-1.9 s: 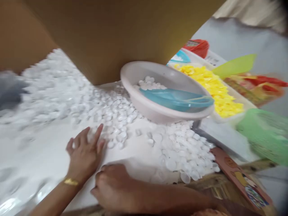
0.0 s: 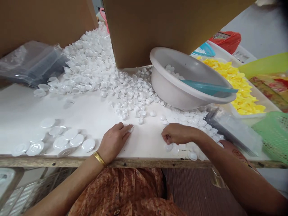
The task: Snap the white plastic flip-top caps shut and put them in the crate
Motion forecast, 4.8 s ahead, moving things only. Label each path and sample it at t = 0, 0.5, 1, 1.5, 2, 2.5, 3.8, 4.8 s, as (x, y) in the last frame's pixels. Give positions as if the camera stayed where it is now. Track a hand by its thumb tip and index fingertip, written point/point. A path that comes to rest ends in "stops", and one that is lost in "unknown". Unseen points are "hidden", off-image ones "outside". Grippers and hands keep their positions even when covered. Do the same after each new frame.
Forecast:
white plastic cap: (168, 146) (130, 131) (133, 130) (129, 132) (126, 134) (126, 134) hidden hidden
bunch of white plastic caps: (58, 140) (58, 140) (58, 140) (58, 140) (58, 140) (58, 140) (58, 140) (69, 144)
left hand: (129, 133)/(132, 127) (124, 131)/(129, 126) (131, 129)/(131, 132) (129, 131)/(127, 133) (126, 132)/(126, 133) (123, 132)/(123, 131) (135, 120)/(135, 107) (51, 130)/(48, 123)
right hand: (170, 143)/(171, 145) (134, 129)/(136, 131) (135, 129)/(136, 131) (130, 131)/(132, 133) (129, 132)/(129, 135) (126, 133)/(128, 135) (126, 139)/(124, 137) (65, 156)/(59, 129)

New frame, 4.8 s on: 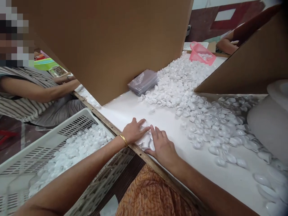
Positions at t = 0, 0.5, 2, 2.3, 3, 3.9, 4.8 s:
bunch of white plastic caps: (146, 138) (146, 126) hidden hidden hidden hidden hidden
white plastic cap: hidden hidden hidden hidden hidden (231, 188) (198, 153)
left hand: (149, 126)/(145, 119) (144, 115)/(146, 117) unknown
right hand: (148, 149)/(152, 127) (145, 131)/(148, 116) outside (254, 176)/(258, 157) outside (239, 199)/(239, 178) (204, 155)/(202, 151)

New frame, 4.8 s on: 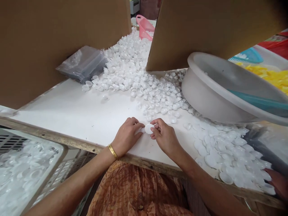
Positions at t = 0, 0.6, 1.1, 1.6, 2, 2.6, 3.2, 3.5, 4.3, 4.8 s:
white plastic cap: (149, 128) (145, 128) (136, 126) (151, 128) (151, 132) (162, 125) (140, 130) (140, 129) (122, 130) (108, 130)
left hand: (142, 131)/(146, 126) (137, 131)/(139, 130) (132, 126)/(131, 130) (146, 125)/(147, 130) (118, 146)/(112, 152) (147, 138)/(149, 131) (137, 132)/(141, 128) (138, 136)/(142, 130) (140, 140)/(143, 128) (129, 111)/(130, 105)
right hand: (153, 128)/(151, 125) (148, 127)/(147, 124) (147, 130)/(145, 126) (155, 124)/(147, 126) (156, 130)/(149, 127) (162, 127)/(161, 123) (139, 132)/(140, 129) (140, 131)/(141, 129) (144, 141)/(137, 127) (139, 141)/(137, 121)

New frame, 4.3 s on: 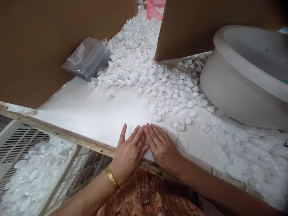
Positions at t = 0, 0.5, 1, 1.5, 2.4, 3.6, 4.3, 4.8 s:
white plastic cap: (127, 131) (113, 132) stops
left hand: (147, 145)/(150, 131) (134, 113)/(135, 105) (148, 115)/(150, 102) (140, 111)/(136, 99) (153, 126)/(156, 122) (152, 126)/(152, 124) (152, 111)/(153, 99) (153, 113)/(157, 99)
right hand: (151, 145)/(144, 130) (145, 145)/(143, 124) (146, 150)/(152, 123) (171, 136)/(169, 132) (168, 125)/(165, 125) (158, 129)/(156, 125) (152, 131)/(151, 127) (156, 131)/(152, 121)

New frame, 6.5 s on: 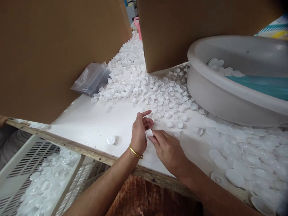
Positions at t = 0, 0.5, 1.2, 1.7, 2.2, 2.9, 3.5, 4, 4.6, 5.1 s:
white plastic cap: (149, 133) (146, 139) (111, 128) stops
white plastic cap: hidden hidden (162, 148) (150, 142) (146, 136) (146, 136) (135, 137) hidden hidden (137, 144)
left hand: (139, 112)/(151, 112) (140, 118)/(147, 116) (143, 142)/(144, 133) (147, 144)/(152, 141) (145, 136)/(145, 134) (146, 136)/(146, 134) (135, 138)/(133, 137) (136, 118)/(136, 105) (138, 115)/(137, 104) (128, 116)/(129, 107)
right hand: (151, 138)/(148, 136) (144, 141)/(144, 144) (167, 154)/(162, 144) (158, 123)/(155, 122) (147, 138)/(145, 135) (149, 138)/(147, 137) (144, 142)/(142, 137) (145, 143)/(142, 135) (142, 141)/(136, 132) (136, 147)/(131, 143)

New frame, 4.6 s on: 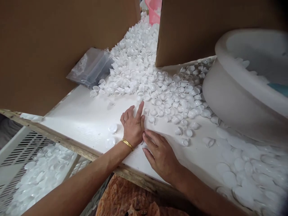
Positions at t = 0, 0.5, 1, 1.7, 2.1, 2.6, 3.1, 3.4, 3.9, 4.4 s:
white plastic cap: hidden (139, 150) (129, 145) (114, 138) stops
white plastic cap: (183, 173) (183, 173) (183, 173) (164, 140) (150, 139) (150, 138) hidden hidden hidden (132, 147)
left hand: (144, 117)/(143, 103) (133, 119)/(134, 107) (128, 127)/(129, 118) (142, 138)/(146, 128) (145, 139)/(150, 134) (145, 130)/(149, 121) (156, 122)/(159, 108) (160, 126)/(163, 112) (157, 124)/(158, 109) (128, 118)/(129, 106)
right hand: (147, 148)/(141, 136) (139, 153)/(134, 148) (188, 166)/(181, 159) (163, 139)/(161, 137) (153, 144)/(150, 139) (156, 145)/(150, 140) (155, 151)/(151, 140) (145, 158)/(137, 140) (144, 151)/(137, 137) (124, 151)/(130, 143)

